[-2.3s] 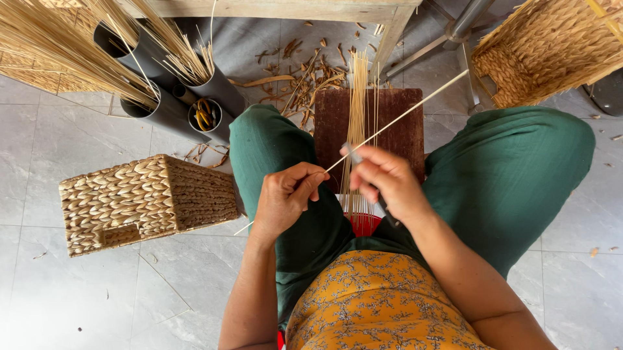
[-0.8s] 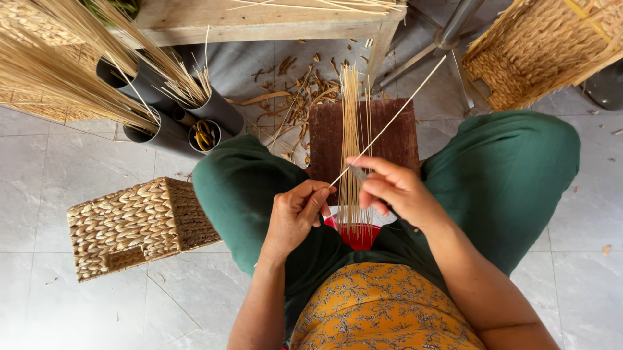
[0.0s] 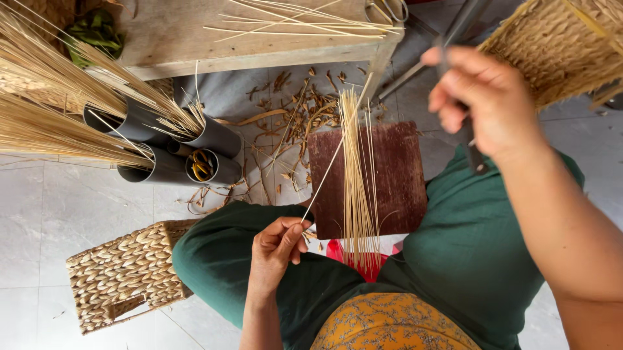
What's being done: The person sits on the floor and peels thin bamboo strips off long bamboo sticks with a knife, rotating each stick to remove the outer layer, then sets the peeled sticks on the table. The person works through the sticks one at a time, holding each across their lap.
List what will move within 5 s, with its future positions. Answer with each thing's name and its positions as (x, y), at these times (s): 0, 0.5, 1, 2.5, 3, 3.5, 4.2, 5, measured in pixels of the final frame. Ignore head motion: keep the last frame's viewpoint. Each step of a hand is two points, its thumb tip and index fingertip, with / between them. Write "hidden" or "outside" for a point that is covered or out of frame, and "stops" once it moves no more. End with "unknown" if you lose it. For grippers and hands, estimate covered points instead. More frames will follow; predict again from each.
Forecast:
small black-handled knife: (460, 109) (368, 161) (469, 90) (472, 86) (457, 98) (460, 94) (434, 97) (449, 106)
thin bamboo stick: (340, 146) (367, 90) (386, 116) hidden hidden hidden hidden hidden
left hand: (298, 226)/(307, 225) (330, 173)/(336, 169) (312, 195)/(320, 193) unknown
right hand: (447, 77)/(429, 59) (351, 157)/(333, 145) (465, 57)/(454, 45) (467, 61)/(451, 53) (451, 72)/(435, 62) (461, 69)/(445, 65) (433, 80)/(421, 76) (443, 87)/(429, 80)

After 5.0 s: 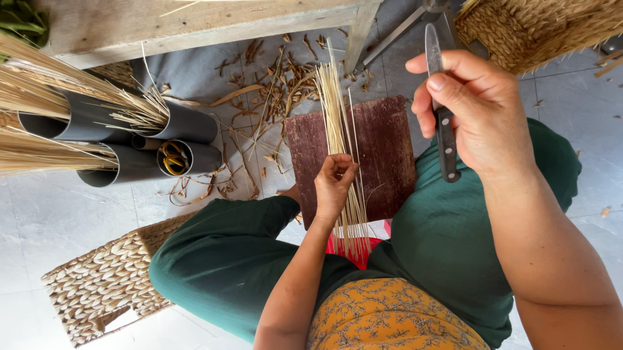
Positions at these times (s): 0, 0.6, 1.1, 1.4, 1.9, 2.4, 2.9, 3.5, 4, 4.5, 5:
small black-handled knife: (441, 104) (366, 159) (505, 81) (381, 155) (404, 147) (497, 93) (390, 164) (424, 140) (448, 133) (489, 107) (381, 165)
thin bamboo stick: (342, 122) (367, 74) (345, 117) (347, 78) (391, 96) (357, 119) (377, 105) (381, 118) (373, 137) (329, 120) (401, 81)
left hand: (356, 162)/(352, 158) (332, 171)/(338, 168) (290, 199)/(297, 196) (310, 182)/(319, 181) (321, 188)/(329, 188) (300, 200)/(308, 201) (317, 193)/(326, 191) (308, 201)/(316, 202) (300, 210)/(308, 209) (278, 201)/(287, 202) (332, 174)/(338, 176)
right hand: (434, 81)/(417, 71) (351, 156)/(335, 142) (510, 42)/(494, 20) (376, 149)/(351, 124) (390, 130)/(368, 117) (496, 59)/(481, 31) (370, 151)/(348, 136) (411, 121)/(390, 104) (438, 105)/(417, 87) (495, 65)/(481, 28) (366, 158)/(344, 146)

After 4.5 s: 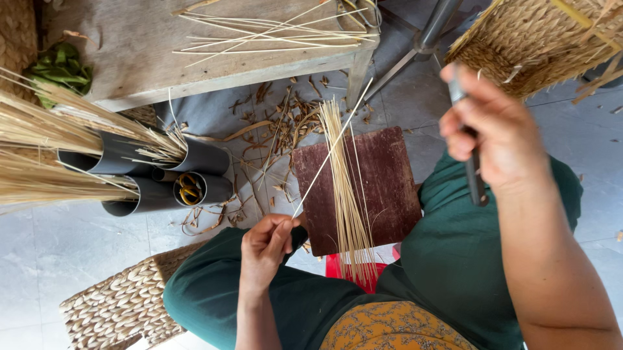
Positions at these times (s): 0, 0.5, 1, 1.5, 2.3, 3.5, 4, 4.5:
small black-handled knife: (467, 134) (379, 187) (447, 147) (366, 202) (477, 127) (395, 181) (375, 192) (430, 163)
thin bamboo stick: (332, 149) (392, 115) (376, 154) (375, 120) (318, 134) (358, 149) (367, 142) (359, 174)
left hand: (287, 223)/(295, 223) (336, 195)/(341, 197) (309, 216)/(316, 216) (326, 201)/(332, 200) (294, 208)/(301, 206) (296, 191)/(294, 181) (326, 200)/(327, 193) (313, 224)/(316, 217)
right hand: (467, 100)/(453, 71) (365, 180)/(345, 171) (436, 123)/(421, 106) (352, 196)/(331, 183) (476, 96)/(466, 74) (381, 165)/(365, 144) (359, 181)/(341, 168) (419, 141)/(403, 122)

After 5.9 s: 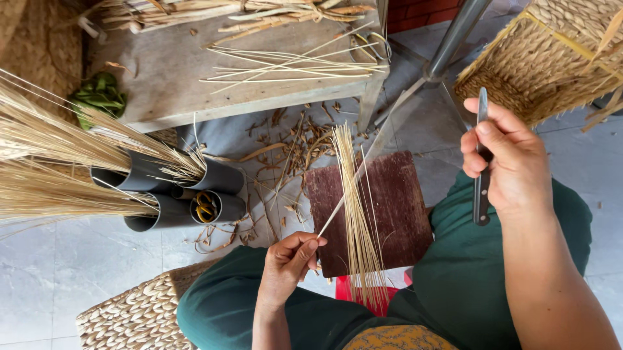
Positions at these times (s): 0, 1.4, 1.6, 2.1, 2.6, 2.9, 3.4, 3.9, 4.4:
small black-handled knife: (482, 157) (378, 240) (410, 220) (460, 192) (430, 256) (428, 270) (428, 278) (400, 331) (474, 281)
thin bamboo stick: (366, 162) (379, 169) (373, 189) (330, 199) (353, 240) (366, 253) (360, 254) (408, 250) (393, 292)
left hand: (314, 242)/(323, 242) (334, 238)/(345, 237) (327, 248)/(336, 247) (305, 265)/(315, 261) (344, 291)/(352, 284) (353, 310)/(362, 304) (355, 311)/(363, 302) (364, 325)/(370, 320) outside/(333, 348)
right hand: (475, 128)/(463, 107) (361, 229)/(342, 218) (391, 200)/(370, 187) (456, 167)/(439, 151) (419, 232)/(400, 222) (416, 253)/(397, 235) (420, 264)/(398, 252) (388, 327)/(366, 304) (474, 269)/(456, 234)

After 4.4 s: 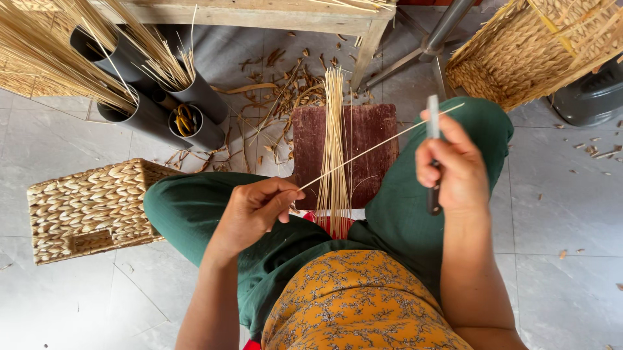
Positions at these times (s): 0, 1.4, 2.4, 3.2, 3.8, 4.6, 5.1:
small black-handled knife: (433, 156) (395, 174) (356, 194) (372, 197) (384, 179) (362, 199) (365, 185)
thin bamboo stick: (364, 153) (366, 154) (362, 154) (354, 137) (369, 153) (369, 135) (354, 156)
left hand: (293, 193)/(301, 194) (295, 196)/(301, 197) (310, 191)/(316, 192) (303, 188)/(312, 190) (297, 197)/(307, 200) (308, 189)/(316, 190) (303, 192)/(307, 194)
right hand: (436, 142)/(428, 115) (392, 160)/(378, 141) (350, 183)/(336, 166) (364, 186)/(350, 162) (380, 167)/(365, 149) (357, 193)/(343, 166) (359, 174)/(345, 157)

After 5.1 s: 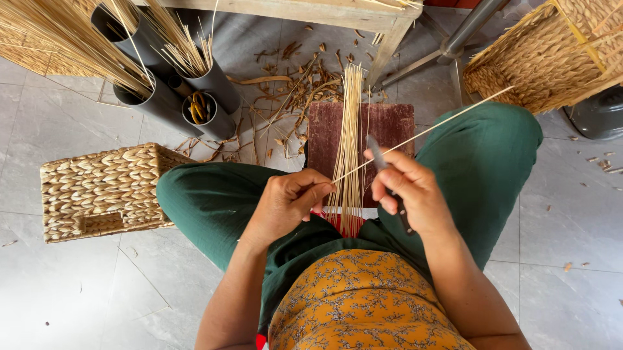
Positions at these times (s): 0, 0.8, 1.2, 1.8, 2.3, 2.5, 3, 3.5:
small black-handled knife: (389, 185) (394, 197) (383, 188) (487, 155) (366, 195) (384, 182) (455, 158) (381, 122)
thin bamboo stick: (382, 155) (391, 123) (400, 143) (352, 128) (403, 133) (394, 142) (331, 122) (355, 131)
left hand: (327, 187)/(331, 189) (330, 178)/(336, 181) (339, 184)/(343, 185) (296, 177)/(302, 178) (336, 181)/(344, 186) (325, 184)/(333, 189) (272, 172)/(282, 177) (289, 165)/(294, 169)
right hand: (385, 173)/(371, 155) (386, 183)/(375, 154) (379, 177)/(364, 158) (497, 137)/(499, 110) (356, 189)/(342, 173) (380, 173)/(366, 156) (455, 138)/(451, 115) (365, 128)/(374, 126)

